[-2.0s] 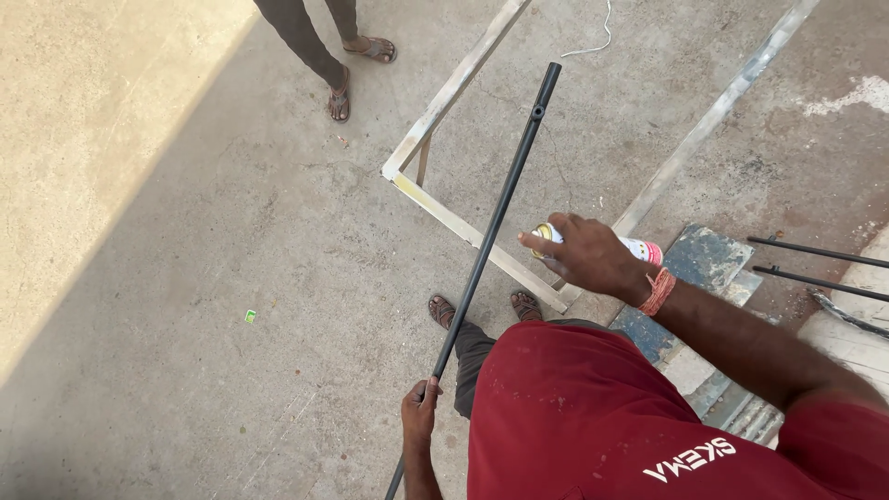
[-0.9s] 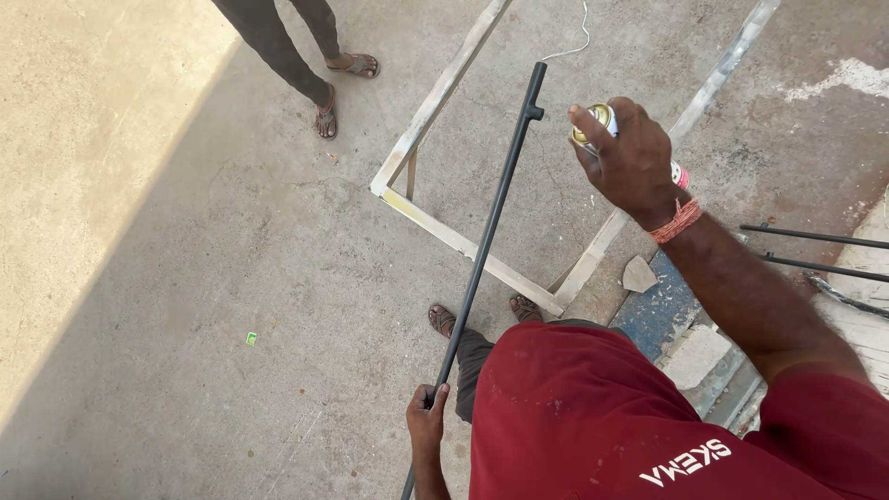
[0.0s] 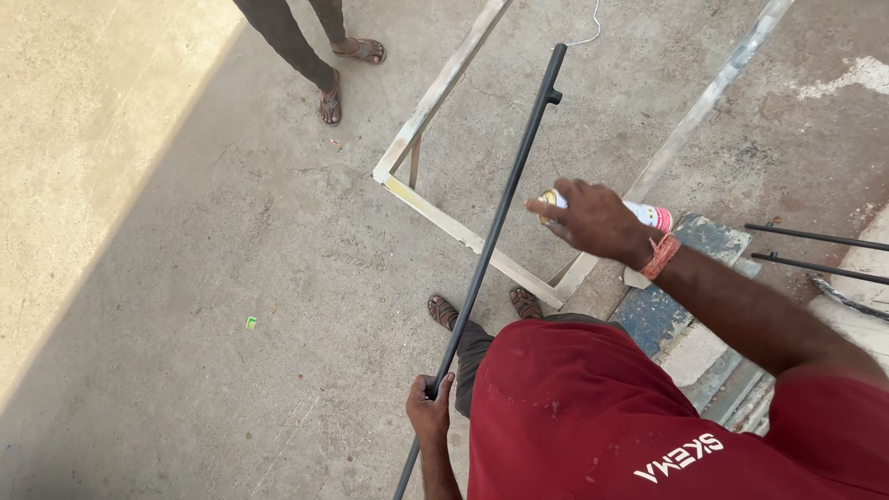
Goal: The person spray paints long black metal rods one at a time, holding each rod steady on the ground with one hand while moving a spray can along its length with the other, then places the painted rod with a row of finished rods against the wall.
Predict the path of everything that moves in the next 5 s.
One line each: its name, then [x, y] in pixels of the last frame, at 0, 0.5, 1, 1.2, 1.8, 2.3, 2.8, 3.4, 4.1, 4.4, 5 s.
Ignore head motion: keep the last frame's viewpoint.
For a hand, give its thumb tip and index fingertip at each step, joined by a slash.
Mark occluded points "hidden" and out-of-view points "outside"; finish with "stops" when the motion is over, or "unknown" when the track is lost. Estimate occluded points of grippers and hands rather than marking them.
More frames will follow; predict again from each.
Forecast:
long black metal rod: [476, 278] [470, 280] [466, 278] [463, 260] [436, 267] [380, 345] [343, 378] [333, 387] [346, 370] [349, 371] [350, 391]
white spray paint can: [607, 212] [657, 68] [580, 260] [599, 258] [544, 206] [412, 338] [340, 311] [305, 298] [342, 301] [350, 307] [364, 358]
left hand: [450, 375]/[438, 391] [446, 382]/[435, 401] [443, 382]/[440, 393] [438, 373]/[445, 383] [417, 392]/[433, 406] [381, 439]/[393, 447] [355, 479]/[383, 489] [349, 487]/[379, 496] [354, 477]/[378, 487] [357, 479]/[372, 479] [356, 473]/[360, 473]
right hand: [547, 230]/[525, 202] [616, 61]/[640, 23] [537, 243]/[539, 194] [577, 195]/[585, 168] [504, 173]/[517, 120] [388, 369]/[357, 356] [318, 325]/[297, 304] [288, 309]/[262, 292] [322, 318]/[303, 301] [328, 323]/[307, 305] [352, 385]/[325, 375]

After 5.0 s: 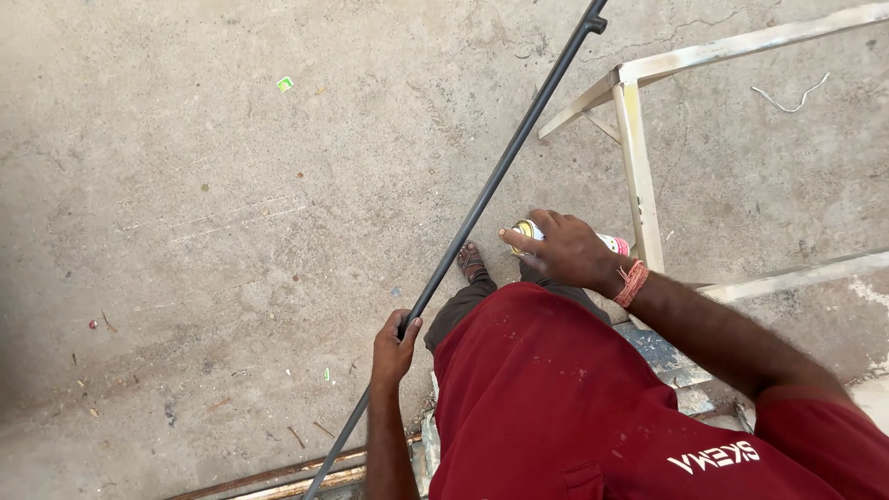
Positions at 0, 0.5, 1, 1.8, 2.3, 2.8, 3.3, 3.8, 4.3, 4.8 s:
long black metal rod: [457, 246] [447, 249] [449, 244] [495, 230] [487, 225] [496, 220] [504, 222] [506, 226] [507, 226] [515, 231]
white spray paint can: [567, 242] [589, 158] [649, 148] [692, 244] [644, 183] [754, 122] [643, 228] [670, 199] [802, 129] [679, 227]
left hand: [419, 320]/[416, 321] [422, 316]/[412, 316] [421, 316]/[412, 317] [434, 315]/[416, 335] [429, 307]/[411, 327] [426, 312]/[408, 329] [429, 315]/[414, 327] [424, 322]/[421, 326] [412, 325]/[417, 348] [412, 331]/[414, 358]
right hand: [523, 253]/[506, 225] [552, 156]/[558, 117] [616, 108]/[650, 68] [683, 198]/[737, 171] [607, 173]/[622, 139] [715, 94]/[758, 64] [586, 222]/[590, 189] [616, 185]/[631, 151] [777, 81]/[853, 49] [621, 210]/[636, 187]

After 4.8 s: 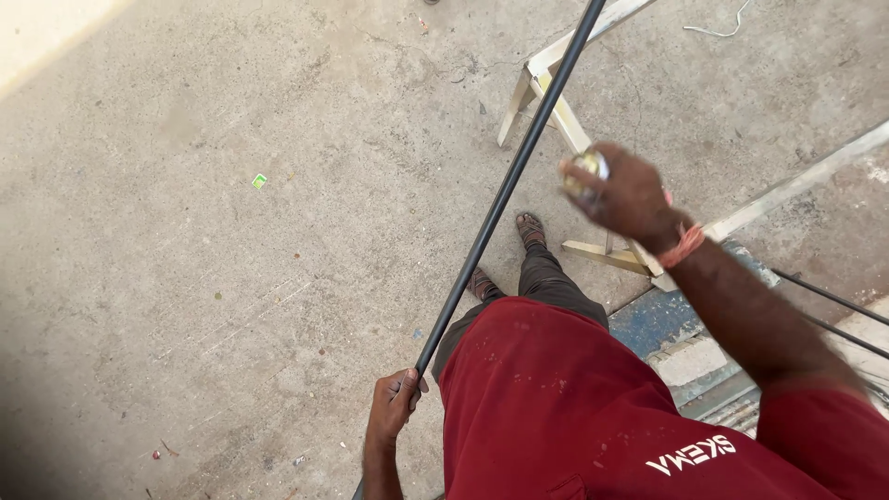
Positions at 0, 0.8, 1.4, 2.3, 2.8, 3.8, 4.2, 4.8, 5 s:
long black metal rod: [481, 243] [462, 269] [473, 262] [480, 252] [487, 247] [586, 163] [640, 108] [606, 13] outside
white spray paint can: [615, 190] [580, 233] [573, 263] [652, 156] [592, 261] [806, 170] outside [832, 45] [823, 9]
left hand: [413, 367]/[425, 392] [428, 349]/[432, 371] [442, 337]/[432, 342] [435, 335]/[420, 337] [440, 326]/[426, 329] [538, 208]/[514, 226] [581, 138]/[550, 150] outside outside
right hand: [559, 192]/[563, 167] [537, 240]/[534, 212] [525, 281]/[508, 257] [603, 140]/[617, 106] [541, 274]/[530, 244] [770, 141]/[846, 99] outside [833, 22]/outside outside

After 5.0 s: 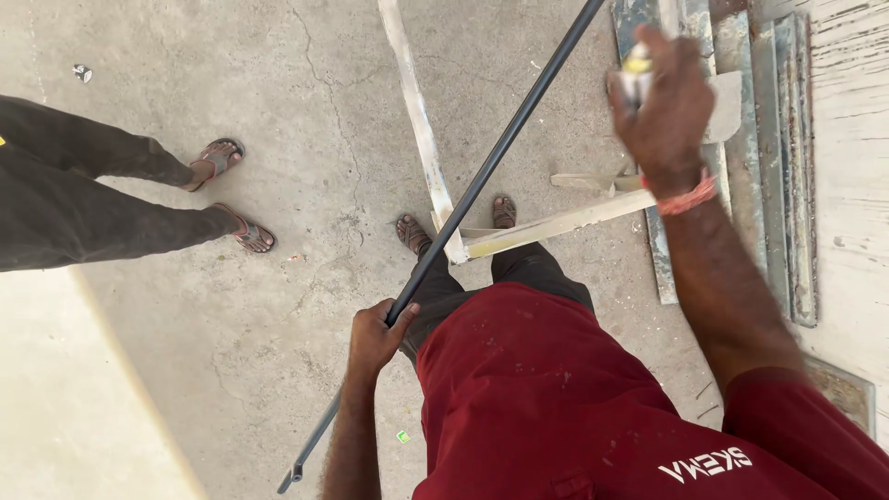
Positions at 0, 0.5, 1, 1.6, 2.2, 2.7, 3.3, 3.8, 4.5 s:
long black metal rod: [453, 225] [440, 219] [441, 217] [449, 223] [461, 205] [449, 204] [441, 202] [445, 200] [467, 190]
white spray paint can: [645, 104] [647, 120] [533, 244] [709, 119] [672, 133] [649, 141] [620, 152] [543, 219] [543, 253]
left hand: [416, 307]/[406, 322] [408, 291]/[392, 305] [402, 293]/[383, 305] [393, 314]/[372, 325] [371, 304]/[350, 316] [372, 292]/[352, 302] [409, 247]/[393, 252] [409, 243]/[397, 244] [423, 258]/[410, 262]
right hand: [615, 76]/[644, 30] [621, 87]/[653, 49] [494, 243]/[497, 210] [698, 83]/[745, 50] [633, 122]/[654, 93] unknown

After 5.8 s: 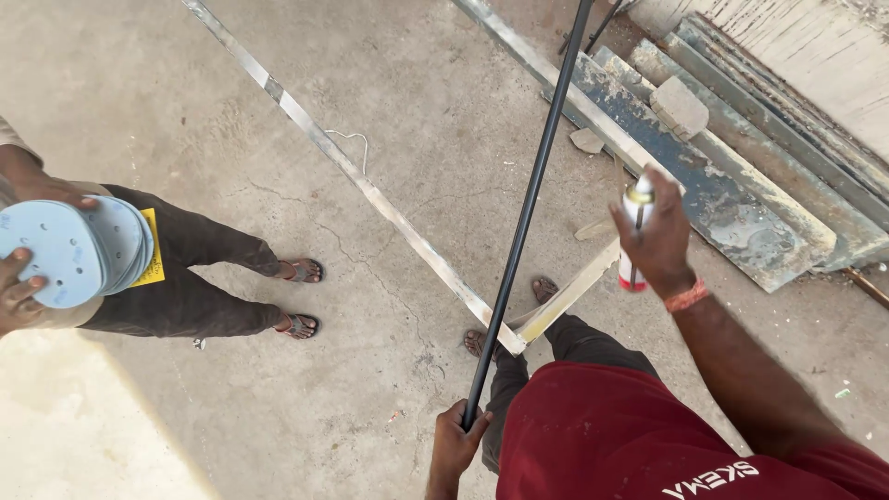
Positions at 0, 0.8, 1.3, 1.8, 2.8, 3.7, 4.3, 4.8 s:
long black metal rod: [528, 208] [615, 166] [687, 91] outside outside outside outside outside
white spray paint can: [636, 236] [834, 327] outside outside outside outside outside outside
left hand: [491, 414]/[476, 426] [620, 332]/[610, 348] [691, 101]/[695, 110] outside outside outside outside outside
right hand: [614, 206]/[654, 170] [792, 303]/[813, 264] [885, 289]/outside [873, 138]/outside outside outside outside outside

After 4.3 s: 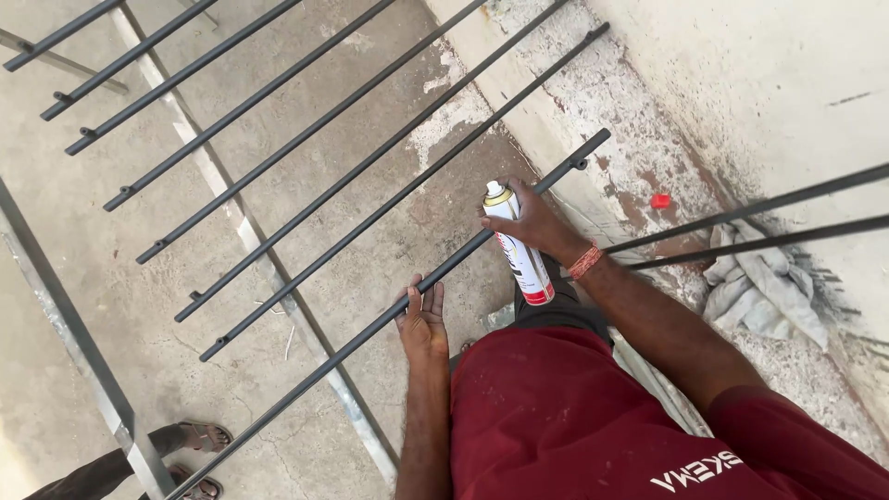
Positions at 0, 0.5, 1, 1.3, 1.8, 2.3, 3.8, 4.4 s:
long black metal rod: [372, 329] [484, 186] [495, 177] [492, 176] [490, 175] [487, 175] [479, 204] [480, 199]
white spray paint can: [518, 243] [575, 120] [590, 116] [582, 116] [574, 110] [572, 109] [567, 117] [573, 113]
left hand: [412, 288]/[408, 286] [486, 195]/[484, 197] [509, 177]/[508, 177] [506, 173]/[506, 172] [503, 173]/[503, 173] [502, 172]/[500, 175] [505, 175]/[507, 184] [503, 172]/[511, 176]
right hand: [483, 221]/[489, 187] [545, 103]/[548, 90] [561, 98]/[568, 89] [554, 100]/[560, 92] [547, 95]/[553, 87] [544, 94]/[550, 86] [536, 117]/[533, 100] [541, 111]/[540, 96]

